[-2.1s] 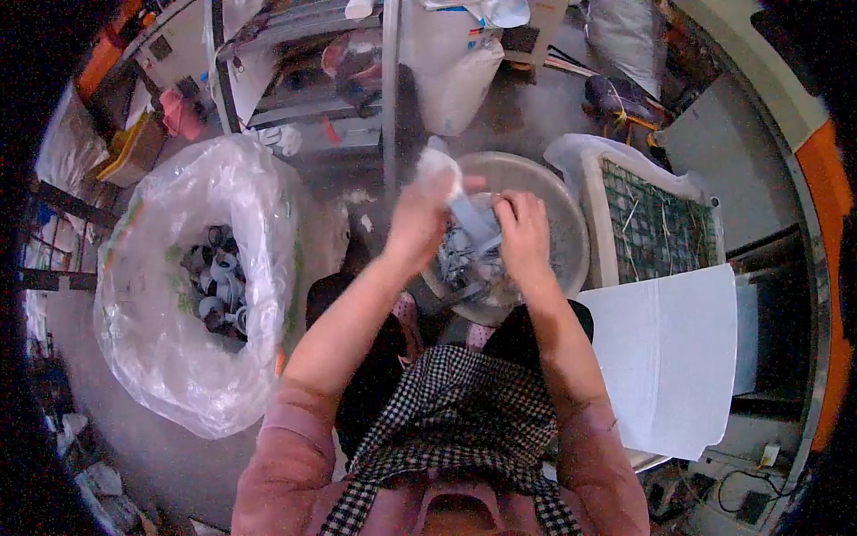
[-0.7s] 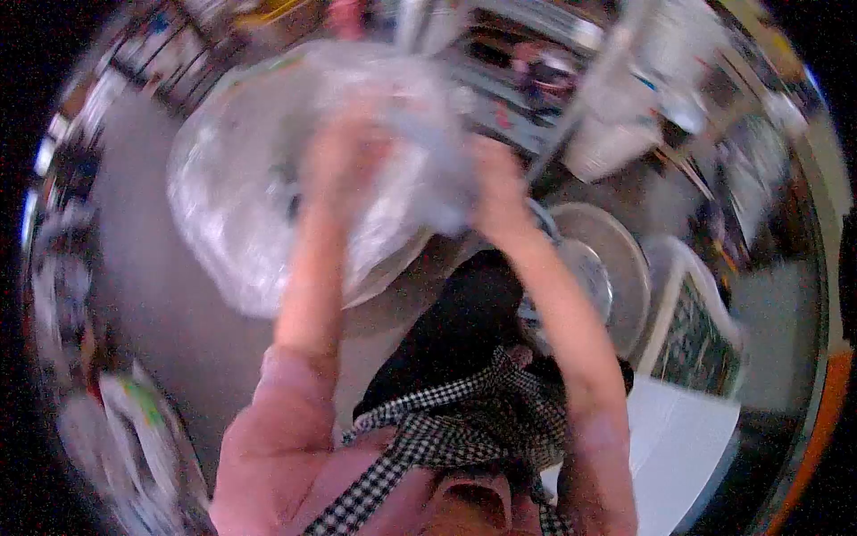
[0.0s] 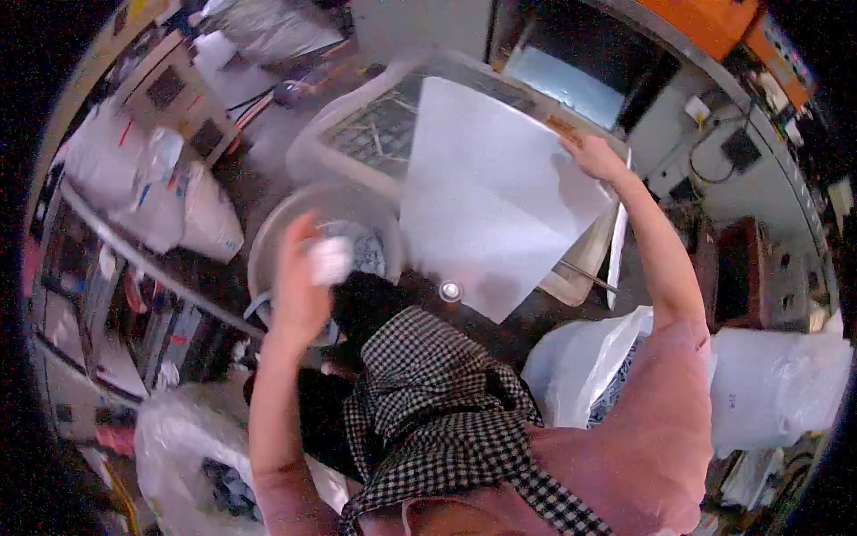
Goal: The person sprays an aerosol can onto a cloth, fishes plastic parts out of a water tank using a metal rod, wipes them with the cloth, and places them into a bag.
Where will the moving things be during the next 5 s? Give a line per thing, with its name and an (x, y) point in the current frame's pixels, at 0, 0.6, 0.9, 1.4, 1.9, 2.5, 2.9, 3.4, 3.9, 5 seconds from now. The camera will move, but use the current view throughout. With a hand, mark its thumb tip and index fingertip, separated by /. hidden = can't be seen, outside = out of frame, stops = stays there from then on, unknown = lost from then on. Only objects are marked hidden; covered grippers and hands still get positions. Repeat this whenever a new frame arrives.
white cloth: (329, 260) (508, 214) (511, 208) (517, 197) (520, 195) (517, 198) (515, 200) (511, 204) (507, 203) (205, 263)
grey plastic part with handle: hidden (554, 148) (554, 148) (554, 148) (568, 150) (520, 154) hidden hidden hidden hidden
white foam cover board: (493, 194) (487, 191) (483, 187) (491, 188) (491, 187) (484, 190) (474, 185) (475, 189) (478, 192) (508, 161)
long metal rod: (589, 277) (549, 249) (560, 258) (631, 222) (667, 247) (625, 221) (569, 194) (549, 180) (575, 198) (629, 260)
left hand: (322, 251)/(326, 231) (488, 203)/(493, 193) (481, 201)/(501, 184) (490, 192)/(509, 177) (489, 188)/(513, 173) (492, 197)/(510, 177) (490, 201)/(506, 182) (497, 202)/(502, 185) (488, 202)/(501, 184) (210, 257)/(212, 262)
right hand: (562, 141)/(574, 133) (568, 266)/(572, 262) (574, 272)/(573, 266) (672, 227)/(675, 227) (727, 273)/(726, 273) (655, 232)/(656, 233) (593, 205)/(595, 210) (569, 190)/(572, 193) (626, 215)/(629, 219) (659, 152)/(666, 152)

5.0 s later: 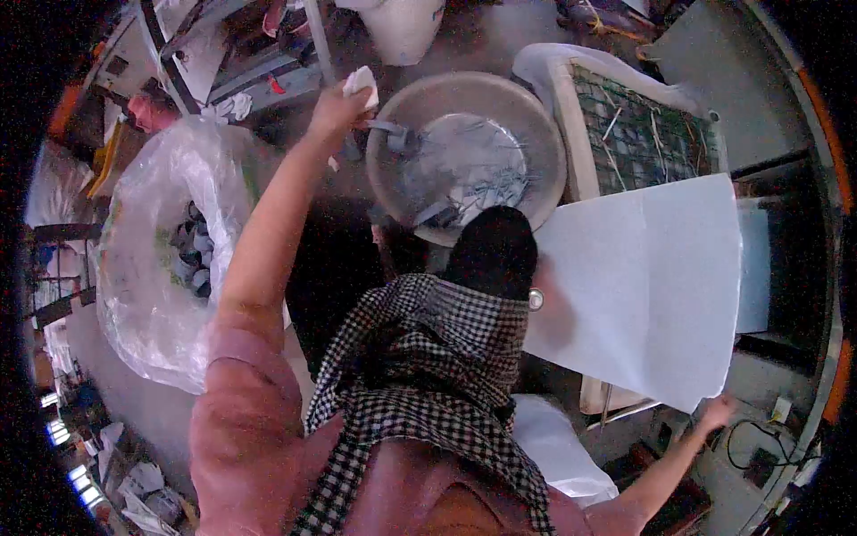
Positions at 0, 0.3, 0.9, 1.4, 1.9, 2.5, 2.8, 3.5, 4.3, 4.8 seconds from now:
white cloth: (360, 87) (333, 83) (291, 85) (301, 81) (371, 100) (316, 58) (344, 91) (308, 74) (384, 111) (371, 121)
grey plastic ring with handle: (403, 139) (403, 139) (395, 136) (392, 117) (370, 88) (359, 115) (363, 105) (368, 123) (373, 103) (372, 93)
left hand: (370, 88)/(368, 90) (343, 86)/(344, 94) (293, 81)/(300, 87) (303, 77)/(308, 81) (372, 100)/(344, 71) (319, 55)/(335, 55) (348, 92)/(327, 53) (309, 66)/(326, 66) (380, 126)/(364, 75) (375, 118)/(324, 56)
right hand: (722, 391)/(725, 395) (723, 210)/(725, 191) (411, 143)/(398, 125) (412, 121)/(403, 98) (401, 107)/(396, 72) (395, 120)/(391, 92) (397, 113)/(399, 82) (396, 132)/(394, 101) (387, 126)/(397, 92) (388, 114)/(404, 75)

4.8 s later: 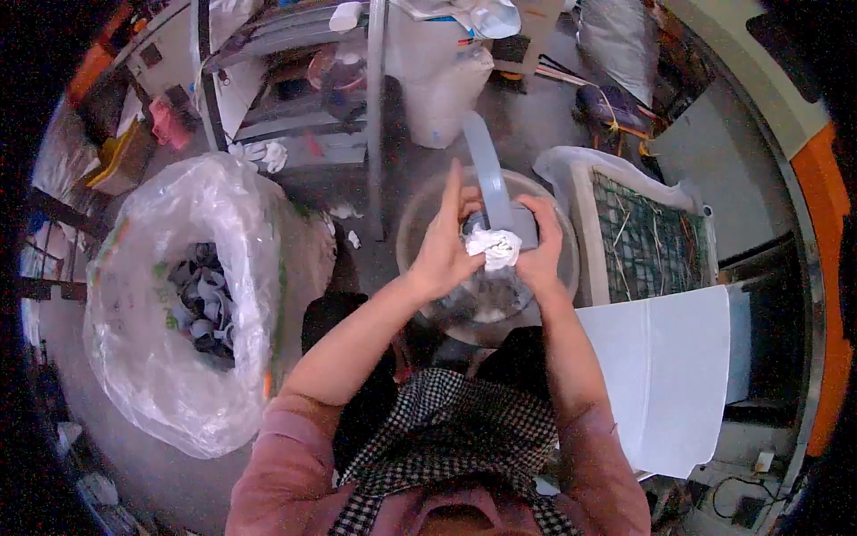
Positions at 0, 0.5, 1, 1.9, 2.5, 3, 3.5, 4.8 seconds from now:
white cloth: (494, 248) (453, 174) (461, 192) (482, 215) (424, 170) (416, 186) (450, 203) (485, 197)
grey plastic ring with handle: (509, 225) (498, 240) (488, 240) (501, 228) (485, 251) (502, 274) (492, 284) (531, 256)
left hand: (494, 244)/(453, 162) (465, 165)/(463, 159) (477, 196)/(471, 192) (492, 212)/(480, 191) (433, 154)/(447, 151) (426, 157)/(458, 175) (480, 196)/(489, 175) (487, 185)/(496, 187)
right hand: (493, 235)/(517, 201) (501, 239)/(510, 215) (489, 242)/(492, 209) (504, 233)/(510, 205) (491, 249)/(498, 224) (482, 267)/(482, 244) (476, 290)/(466, 264) (507, 257)/(481, 244)

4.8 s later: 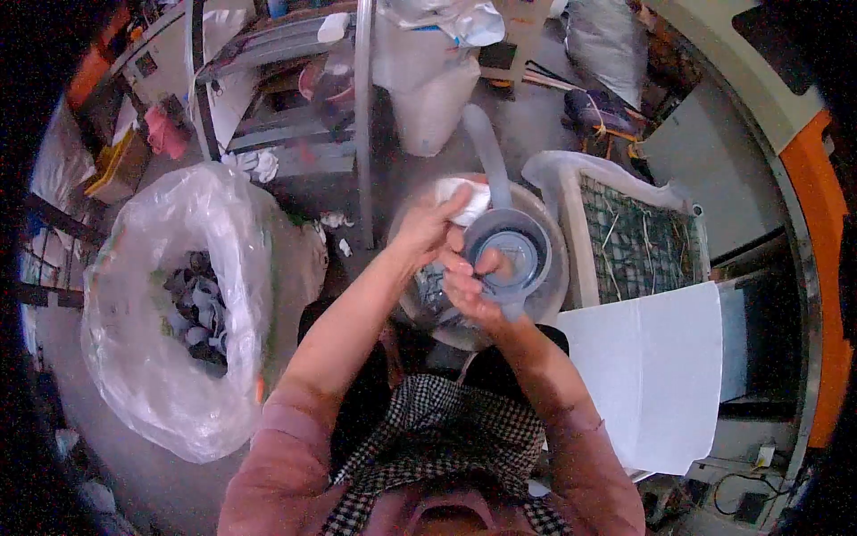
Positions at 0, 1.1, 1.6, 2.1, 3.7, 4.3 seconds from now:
white cloth: (463, 200) (460, 185) (429, 158) (468, 188) (409, 175) (444, 204)
grey plastic ring with handle: (506, 255) (487, 256) (472, 259) (488, 255) (474, 254) (469, 240)
left hand: (464, 187)/(475, 189) (468, 182)/(450, 166) (441, 144)/(412, 128) (482, 181)/(481, 187) (409, 157)/(428, 164) (465, 205)/(456, 205)
right hand: (482, 256)/(458, 244) (470, 268)/(438, 254) (460, 271)/(424, 264) (476, 277)/(445, 265) (473, 260)/(471, 239) (482, 243)/(494, 216)

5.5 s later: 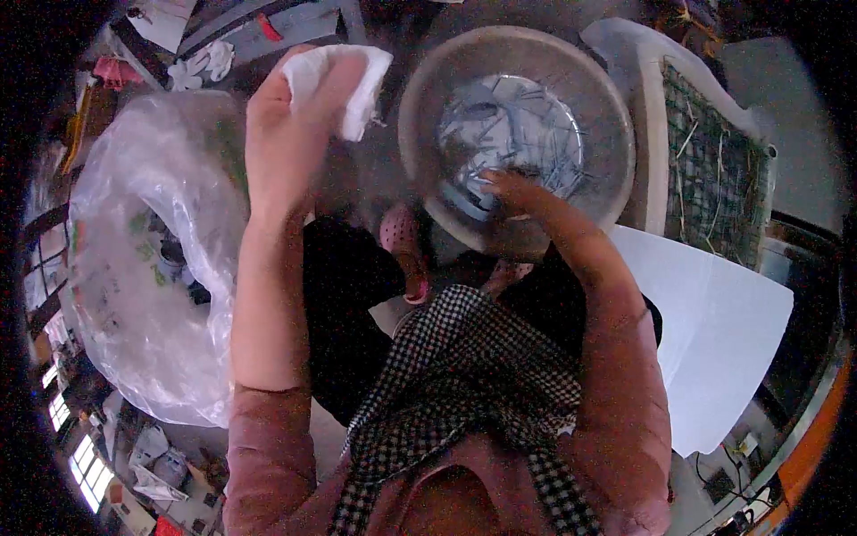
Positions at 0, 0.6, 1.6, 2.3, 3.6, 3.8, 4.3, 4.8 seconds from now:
white cloth: (340, 86) (546, 228) (548, 278) (587, 283) (561, 274) (528, 197) (505, 260) (507, 286)
grey plastic part with curved handle: (475, 198) (543, 228) (563, 277) (592, 226) (529, 299) (514, 281) (512, 331) (544, 327)
left hand: (356, 59)/(355, 64) (561, 236)/(538, 205) (578, 299)/(586, 255) (633, 307)/(634, 220) (629, 250)/(631, 231) (577, 181)/(613, 212) (581, 250)/(635, 277) (553, 291)/(571, 308)
right hand: (498, 204)/(482, 186) (590, 147)/(562, 149) (596, 200)/(577, 208) (602, 195)/(588, 182) (551, 251)/(565, 253) (538, 248)/(551, 244) (527, 281)/(538, 266) (564, 253)/(593, 265)

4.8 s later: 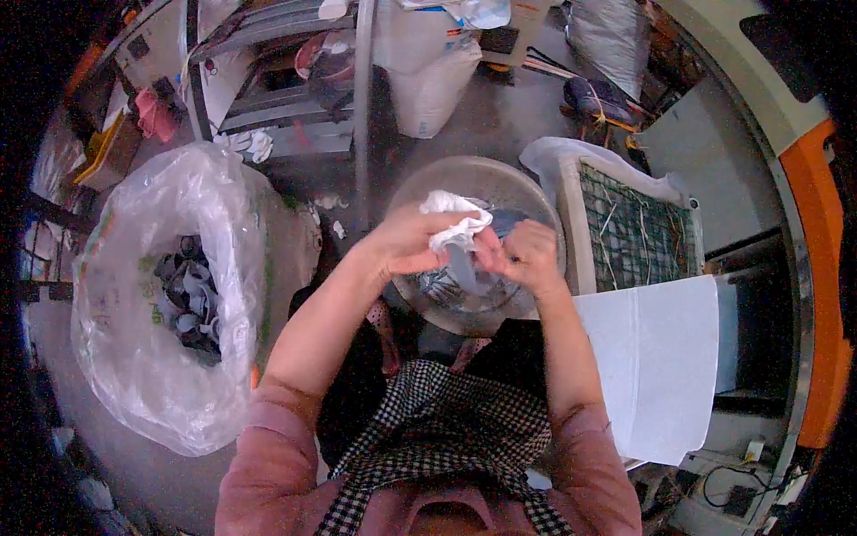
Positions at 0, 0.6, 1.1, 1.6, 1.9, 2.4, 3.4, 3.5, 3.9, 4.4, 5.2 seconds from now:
white cloth: (457, 220) (462, 195) (450, 181) (461, 209) (474, 217) (459, 206) (396, 168) (403, 176) (438, 166) (469, 191) (467, 193)
grey plastic part with curved handle: (479, 257) (479, 262) (487, 254) (501, 257) (500, 260) (488, 261) (462, 246) (459, 271) (468, 266) (468, 266) hidden
left hand: (472, 214)/(486, 234) (476, 181)/(485, 192) (450, 192)/(460, 141) (474, 207)/(467, 184) (490, 216)/(475, 180) (480, 196)/(479, 210) (411, 166)/(414, 170) (414, 166)/(418, 171) (418, 145)/(450, 159) (456, 214)/(470, 179) (458, 190)/(460, 182)
right hand: (490, 247)/(508, 252) (488, 245)/(494, 246) (488, 239)/(495, 246) (498, 238)/(505, 244) (498, 240)/(505, 246) (498, 243)/(511, 252) (474, 247)/(478, 250) (463, 256)/(470, 260) (467, 191)/(458, 197) (492, 182)/(491, 181) (530, 228)/(538, 218)

